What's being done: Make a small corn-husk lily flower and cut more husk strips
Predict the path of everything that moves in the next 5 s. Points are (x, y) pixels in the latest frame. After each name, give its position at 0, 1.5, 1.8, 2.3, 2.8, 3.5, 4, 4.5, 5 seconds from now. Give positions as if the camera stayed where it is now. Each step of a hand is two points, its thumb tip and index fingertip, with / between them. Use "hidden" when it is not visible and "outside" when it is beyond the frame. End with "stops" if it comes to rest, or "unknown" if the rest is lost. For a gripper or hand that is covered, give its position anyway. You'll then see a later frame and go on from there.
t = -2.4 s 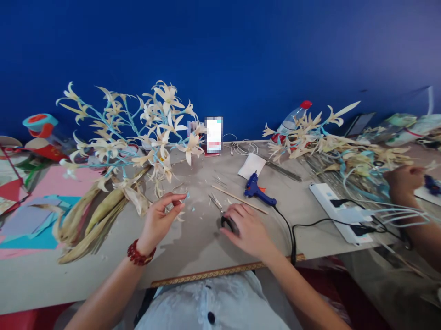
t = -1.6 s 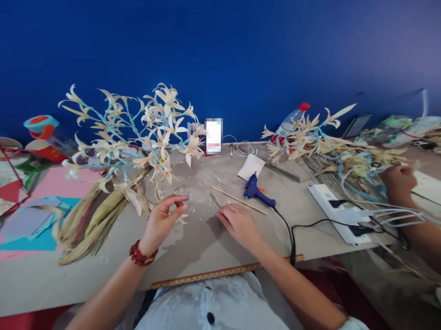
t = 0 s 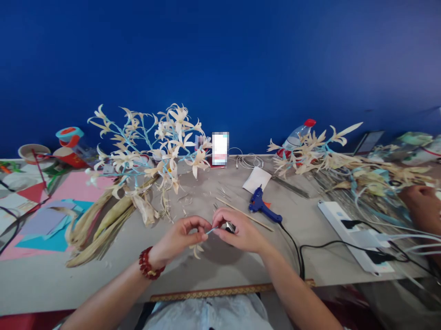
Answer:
small corn-husk lily with blue stem: (198, 246) (197, 214) (198, 213) (200, 216) (204, 213) (203, 213) (204, 214) stops
left hand: (209, 235)/(212, 229) (205, 218)/(202, 215) (204, 219)/(202, 220) (204, 221)/(204, 224) (206, 216)/(204, 217) (207, 216)/(207, 219) stops

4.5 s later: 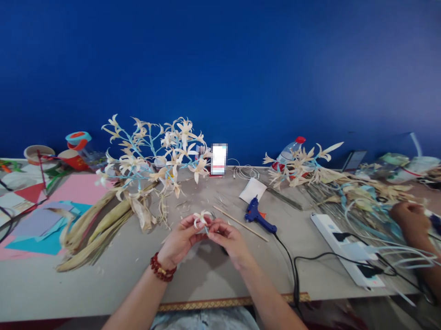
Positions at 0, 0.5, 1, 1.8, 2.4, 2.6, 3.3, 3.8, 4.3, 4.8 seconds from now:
blue hot glue gun: (255, 214) (255, 214) (255, 214) (255, 214) (255, 214) (255, 214) (256, 212) (282, 202) (245, 240) (237, 239)
right hand: (209, 233)/(211, 235) (210, 234)/(211, 236) (210, 234)/(212, 236) (210, 234)/(211, 235) (212, 233)/(213, 234) (217, 228)/(216, 228) (262, 224)/(256, 209) (275, 201)/(269, 205) (243, 251)/(244, 233) (235, 250)/(234, 239)

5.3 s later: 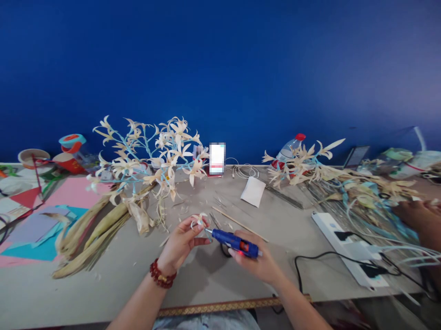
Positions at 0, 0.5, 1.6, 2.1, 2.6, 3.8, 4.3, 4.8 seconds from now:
blue hot glue gun: (235, 243) (235, 243) (236, 246) (237, 247) (237, 248) (239, 251) stops
right hand: (233, 251)/(232, 245) (233, 250)/(234, 251) (234, 254)/(235, 254) (235, 256)/(235, 256) (236, 257)/(236, 257) (238, 259)/(240, 261) (238, 258)/(246, 265) (238, 262)/(242, 265)

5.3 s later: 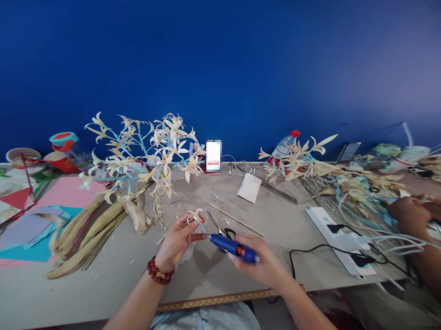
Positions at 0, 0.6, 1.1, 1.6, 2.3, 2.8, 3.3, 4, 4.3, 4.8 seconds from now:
blue hot glue gun: (234, 247) (234, 249) (234, 250) (238, 252) (257, 207) stops
thin wooden stick: (237, 220) (237, 220) (237, 220) (237, 220) (237, 220) (234, 220) (227, 236) (224, 238) stops
left hand: (199, 220)/(199, 219) (199, 220)/(200, 219) (199, 220)/(199, 220) (198, 220)/(198, 220) (197, 219)/(196, 219) (197, 221)/(197, 221) (193, 216)/(191, 217) (192, 217)/(192, 217) stops
right hand: (234, 256)/(238, 260) (234, 257)/(235, 258) (234, 258)/(238, 260) (237, 260)/(244, 265) (260, 214)/(260, 207) (239, 220)/(235, 222) (237, 240)/(230, 234) (232, 246)/(224, 240) stops

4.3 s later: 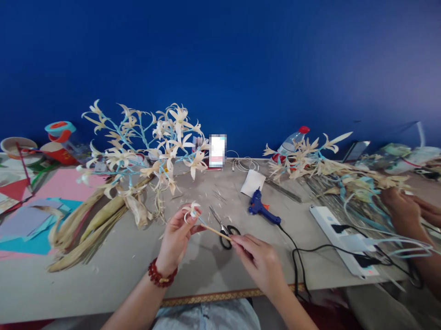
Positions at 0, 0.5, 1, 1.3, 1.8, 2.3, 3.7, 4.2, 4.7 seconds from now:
thin wooden stick: (230, 238) (232, 239) (232, 240) (233, 241) (236, 231) (253, 219) (250, 217) (258, 228) (258, 228)
left hand: (196, 215)/(197, 212) (197, 216)/(198, 213) (198, 216)/(198, 214) (198, 216)/(197, 214) (198, 215)/(197, 213) (198, 216)/(197, 214) (203, 221)/(203, 220) (204, 221)/(205, 218) (203, 217)/(203, 217)
right hand: (237, 244)/(228, 240) (236, 242)/(230, 241) (235, 240)/(229, 241) (234, 238)/(228, 242) (240, 231)/(235, 235) (256, 223)/(253, 217) (246, 217)/(244, 214) (215, 222)/(212, 222) (221, 211)/(219, 213)

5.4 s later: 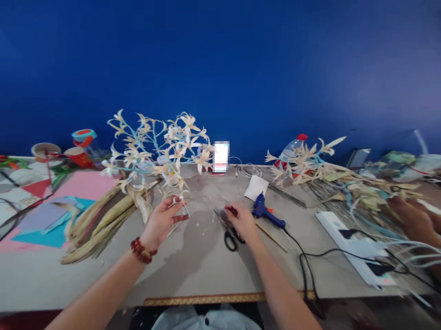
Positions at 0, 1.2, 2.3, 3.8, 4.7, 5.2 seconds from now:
small corn-husk lily with blue stem: (179, 203) (188, 205) (190, 208) (191, 210) stops
thin wooden stick: (264, 232) (252, 219) (221, 227) (239, 215) stops
left hand: (185, 203)/(182, 202) (190, 206)/(187, 207) (192, 209)/(189, 211) (192, 212)/(192, 211) stops
right hand: (227, 210)/(224, 209) (255, 222)/(254, 223) (232, 234)/(223, 229) (197, 223)/(199, 223) (194, 219)/(199, 222) (196, 216)/(200, 222)

